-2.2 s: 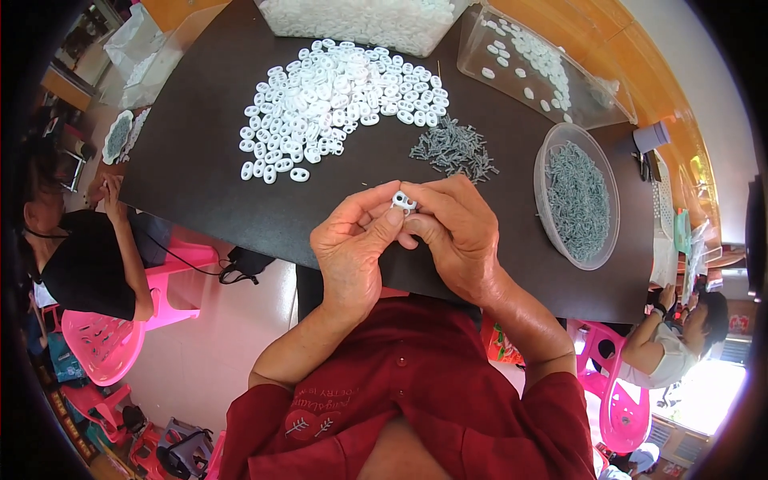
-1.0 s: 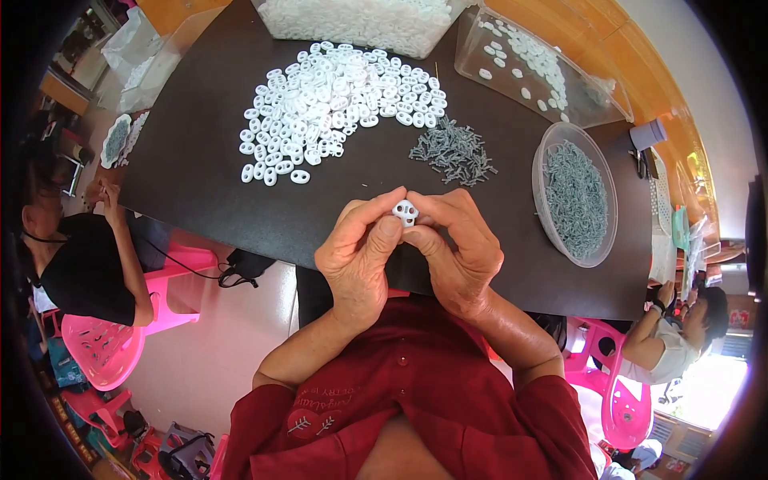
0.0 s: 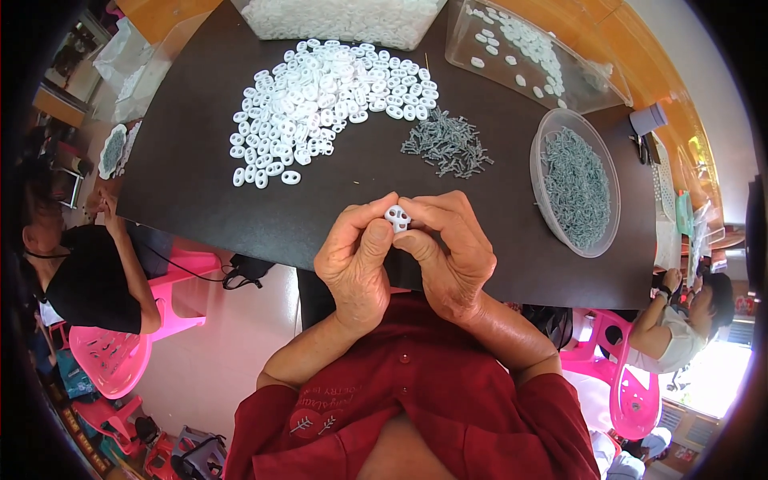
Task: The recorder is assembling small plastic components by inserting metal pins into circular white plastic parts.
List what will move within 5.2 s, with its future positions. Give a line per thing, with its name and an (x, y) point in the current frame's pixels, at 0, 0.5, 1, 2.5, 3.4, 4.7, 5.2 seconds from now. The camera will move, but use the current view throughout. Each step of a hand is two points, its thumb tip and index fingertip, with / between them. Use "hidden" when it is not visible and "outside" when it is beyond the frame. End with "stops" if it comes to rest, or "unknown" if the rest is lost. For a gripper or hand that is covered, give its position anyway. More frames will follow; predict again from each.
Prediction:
white oval plastic cord lock: (397, 217) (394, 222) (393, 220) (397, 212) (388, 233) (397, 236) (402, 221)
left hand: (383, 222)/(389, 198) (376, 226)/(385, 207) (374, 223)/(387, 209) (380, 212)/(390, 204) (371, 243)/(375, 213) (387, 243)/(387, 218) (382, 230)/(374, 192)
right hand: (401, 230)/(406, 203) (392, 235)/(404, 208) (393, 230)/(400, 206) (399, 223)/(409, 201) (389, 247)/(401, 216) (396, 240)/(406, 223) (420, 222)/(422, 208)

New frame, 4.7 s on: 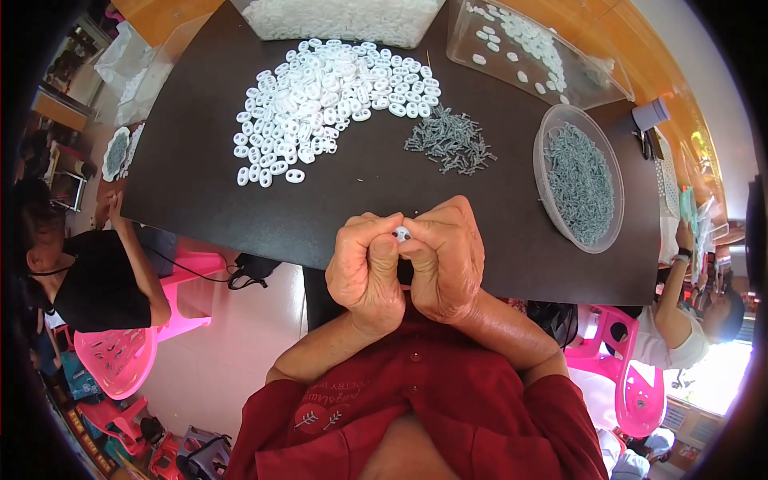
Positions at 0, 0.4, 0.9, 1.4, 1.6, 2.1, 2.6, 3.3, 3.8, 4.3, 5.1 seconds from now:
white oval plastic cord lock: (401, 233) (405, 218) (590, 44) hidden hidden hidden hidden hidden hidden hidden hidden
left hand: (390, 240)/(391, 215) (386, 227)/(377, 189) (279, 185)/(278, 173) (307, 182)/(315, 158) (325, 163)/(327, 153) (347, 155)/(366, 134) (378, 164)/(377, 159) (389, 180)/(391, 179) (403, 189)/(400, 185) (419, 212)/(423, 199) (408, 221)/(411, 214)
right hand: (399, 236)/(409, 220) (423, 219)/(425, 204) (620, 25)/(618, 12) (461, 115)/(448, 101) (454, 132)/(442, 118) (481, 149)/(472, 137) (469, 161)/(464, 153) (435, 163)/(437, 161) (456, 184)/(458, 179) (436, 217)/(435, 202) (424, 222)/(425, 205)

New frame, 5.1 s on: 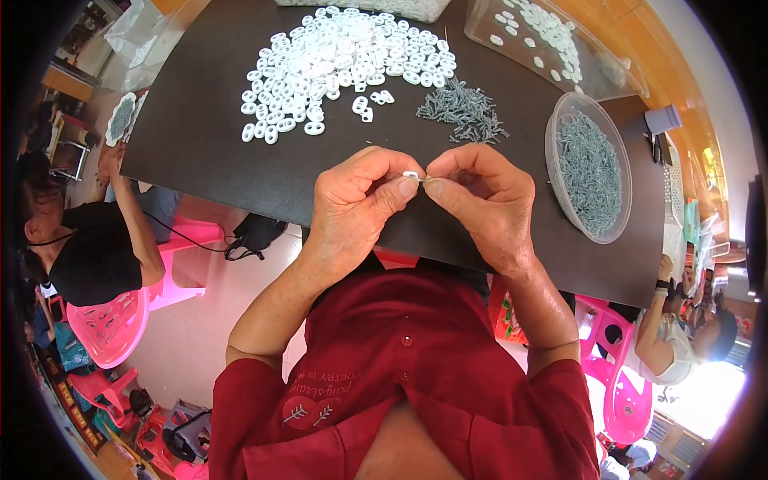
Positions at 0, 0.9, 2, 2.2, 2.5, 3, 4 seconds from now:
small white plastic insert: (410, 176) (402, 181) (342, 163) (343, 158) (341, 156) (354, 154) (400, 163)
small grey metal spring pin: (422, 180) (413, 179) (353, 160) (355, 154) (354, 151) (364, 147) (409, 157)
white oval two-hole plastic shell: hidden hidden hidden hidden hidden (384, 116) (418, 145)
left hand: (416, 184)/(419, 178) (407, 186)/(406, 180) (339, 164)/(347, 152) (340, 161)/(348, 146) (342, 161)/(344, 139) (354, 157)/(358, 138) (401, 166)/(402, 153)
right hand: (432, 188)/(435, 170) (418, 185)/(421, 169) (376, 95)/(362, 94) (371, 98)/(365, 95) (369, 96)/(358, 90) (390, 119)/(394, 111) (432, 148)/(432, 134)

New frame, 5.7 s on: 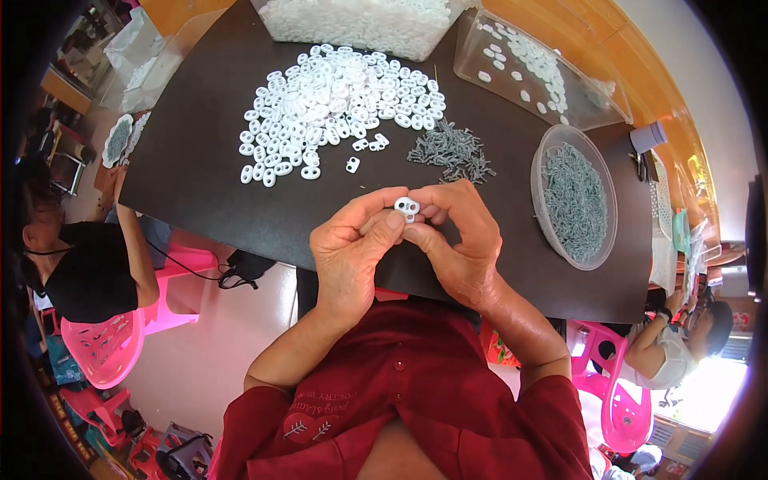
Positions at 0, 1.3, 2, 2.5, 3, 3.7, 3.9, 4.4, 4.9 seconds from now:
small white plastic insert: (409, 217) (407, 229) (406, 231) (402, 236) (401, 241) (396, 249) hidden hidden hidden
white oval two-hole plastic shell: (407, 205) (405, 216) (403, 218) (399, 225) (396, 232) (393, 242) (392, 245) (594, 70) hidden
small white plastic insert: (353, 164) (353, 164) (353, 164) (353, 164) (353, 164) (353, 164) (353, 164) (353, 164) (365, 178)
left hand: (398, 215)/(402, 190) (395, 225)/(399, 198) (394, 229)/(398, 199) (387, 235)/(389, 206) (389, 241)/(387, 215) (385, 250)/(385, 229) (385, 249)/(384, 228) (329, 172)/(329, 158) (349, 168)/(351, 164)
right hand: (411, 226)/(417, 197) (416, 228)/(412, 202) (409, 241)/(411, 206) (398, 245)/(408, 212) (395, 247)/(405, 216) (395, 247)/(402, 227) (392, 247)/(398, 230) (600, 79)/(603, 64) (562, 41)/(562, 30)

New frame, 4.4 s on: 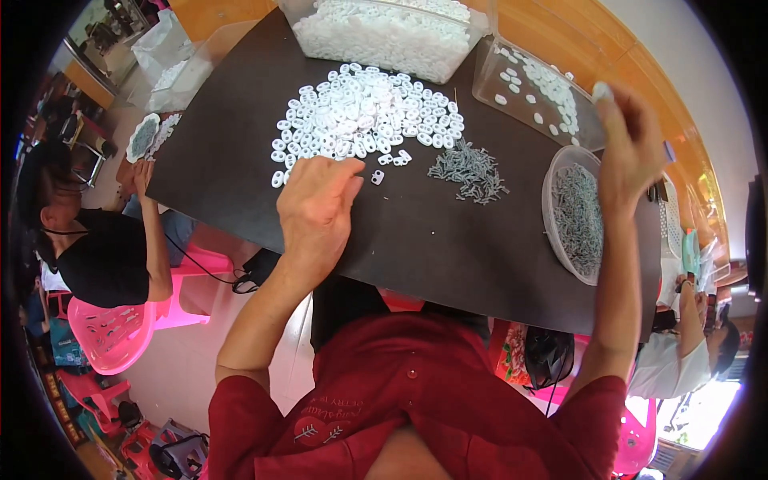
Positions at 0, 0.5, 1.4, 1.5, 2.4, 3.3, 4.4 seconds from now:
small white plastic insert: (377, 178) (389, 191) (411, 213) (414, 209) hidden (430, 212) (420, 211)
small grey metal spring pin: hidden hidden hidden hidden (457, 186) (439, 216) (430, 214)
left hand: (358, 180)/(360, 167) (375, 179)/(377, 175) (411, 213)/(408, 212) (414, 210)/(412, 208) (434, 194)/(436, 184) (433, 213)/(433, 216) (423, 214)/(422, 215)
right hand: (606, 101)/(610, 87) (574, 66)/(574, 55) (469, 193)/(470, 195) (469, 192)/(472, 193) (463, 189)/(466, 181) (447, 222)/(448, 205) (439, 223)/(441, 204)

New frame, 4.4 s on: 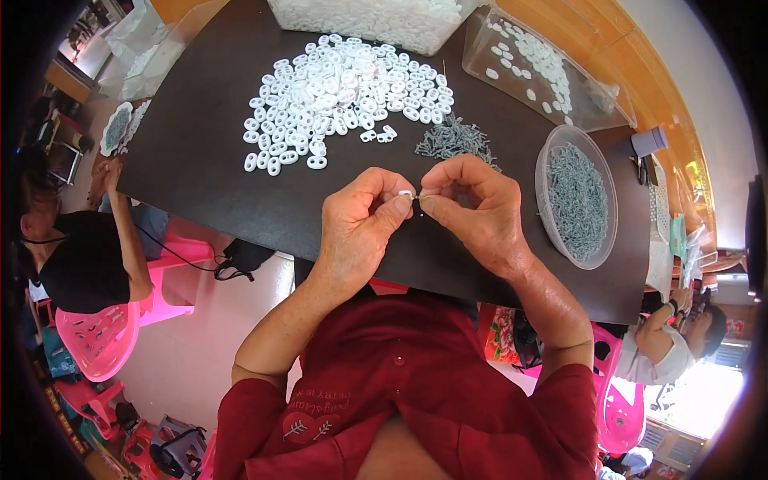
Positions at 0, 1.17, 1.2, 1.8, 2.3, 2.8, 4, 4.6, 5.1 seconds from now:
small white plastic insert: (406, 194) (397, 188) (397, 188) (388, 187) (369, 181) (370, 187) (377, 190) (392, 195) (403, 204)
small grey metal spring pin: (416, 197) (407, 190) (407, 190) (397, 188) (380, 178) (381, 183) (388, 186) (400, 192) (413, 199)
white oval two-hole plastic shell: hidden hidden hidden hidden hidden hidden (408, 190) (418, 197) (434, 194)
left hand: (409, 197)/(408, 198) (399, 191)/(403, 186) (399, 191)/(403, 186) (391, 190)/(396, 185) (367, 181)/(373, 175) (365, 188)/(373, 177) (372, 188)/(381, 183) (383, 192)/(392, 186) (397, 202)/(402, 196)
right hand: (426, 206)/(428, 186) (417, 194)/(416, 183) (417, 194)/(415, 185) (405, 192)/(409, 188) (401, 132)/(401, 124) (379, 123)/(376, 113) (418, 190)/(413, 177) (426, 197)/(420, 183) (438, 191)/(429, 183)

